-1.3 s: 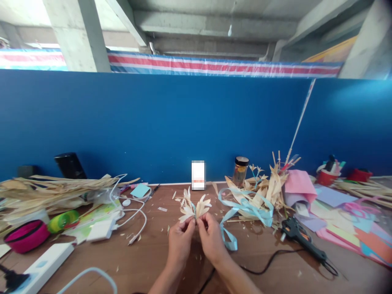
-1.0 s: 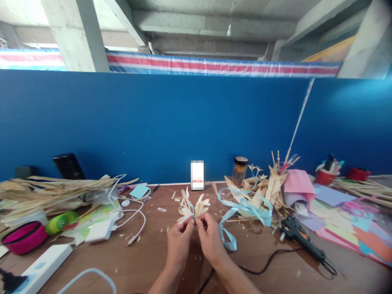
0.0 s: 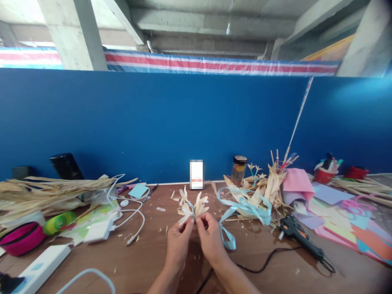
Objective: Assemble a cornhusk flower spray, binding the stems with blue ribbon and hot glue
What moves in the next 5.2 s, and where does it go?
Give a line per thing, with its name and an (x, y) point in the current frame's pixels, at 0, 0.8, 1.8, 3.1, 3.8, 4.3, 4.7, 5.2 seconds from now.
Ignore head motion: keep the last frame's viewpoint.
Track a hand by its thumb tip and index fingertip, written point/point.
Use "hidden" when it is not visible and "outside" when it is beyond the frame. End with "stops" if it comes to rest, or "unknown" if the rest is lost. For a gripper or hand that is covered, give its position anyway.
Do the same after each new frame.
left hand: (195, 220)/(196, 215) (193, 219)/(194, 214) (197, 223)/(198, 218) (195, 224)/(196, 222) (190, 222)/(192, 223) stops
right hand: (199, 218)/(196, 223) (200, 216)/(198, 217) (198, 218)/(197, 223) (198, 218)/(197, 222) (200, 217)/(201, 214) (198, 219)/(195, 217) (197, 221)/(195, 225) (197, 222)/(196, 227)

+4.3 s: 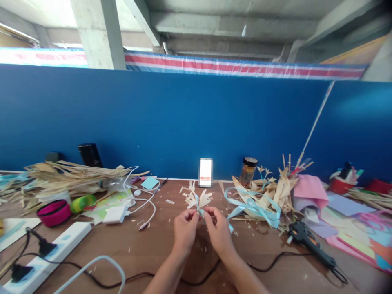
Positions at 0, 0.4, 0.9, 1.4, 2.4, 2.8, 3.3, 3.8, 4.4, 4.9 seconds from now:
black hot glue gun: (305, 237) (305, 237) (305, 237) (305, 237) (305, 237) (305, 237) (305, 237) (304, 235) (308, 230) (218, 219)
right hand: (207, 212)/(204, 211) (206, 215)/(204, 218) (206, 215)/(205, 220) (212, 212)/(209, 211) (249, 233)/(246, 235) (250, 244)/(246, 245) (326, 251)/(318, 245) (322, 252)/(316, 242) (308, 239)/(297, 233) (225, 225)/(220, 232)

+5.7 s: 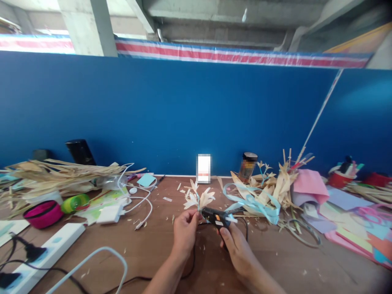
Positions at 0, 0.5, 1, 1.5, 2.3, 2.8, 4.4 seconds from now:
cornhusk flower spray: (199, 199) (199, 199) (200, 200) (203, 202) (206, 202) (202, 201) (194, 197)
black hot glue gun: (218, 219) (225, 215) (213, 213) (215, 212) (219, 210) (225, 207) (210, 216)
left hand: (200, 212)/(203, 212) (203, 212)/(205, 217) (204, 215)/(208, 217) (208, 217)/(212, 219) (211, 218)/(216, 218) (204, 215)/(207, 217) (195, 210)/(197, 208)
right hand: (222, 228)/(217, 230) (217, 229)/(217, 226) (211, 216)/(214, 207) (212, 218)/(215, 209) (214, 216)/(217, 209) (217, 214)/(219, 207) (213, 225)/(210, 219)

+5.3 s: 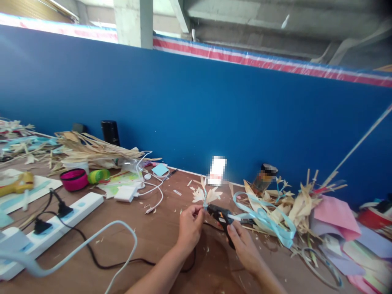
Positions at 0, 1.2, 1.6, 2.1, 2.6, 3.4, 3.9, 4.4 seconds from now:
right hand: (229, 225)/(220, 222) (229, 225)/(222, 230) stops

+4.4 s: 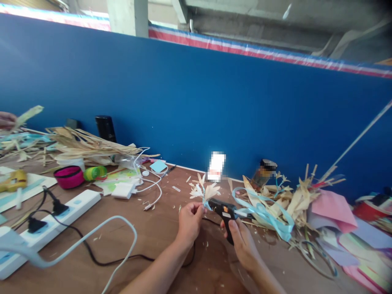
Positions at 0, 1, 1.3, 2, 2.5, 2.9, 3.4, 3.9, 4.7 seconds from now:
black hot glue gun: (224, 212) (223, 213) (222, 213) (221, 212) (222, 213) (223, 212) (223, 212) (233, 212) (224, 215)

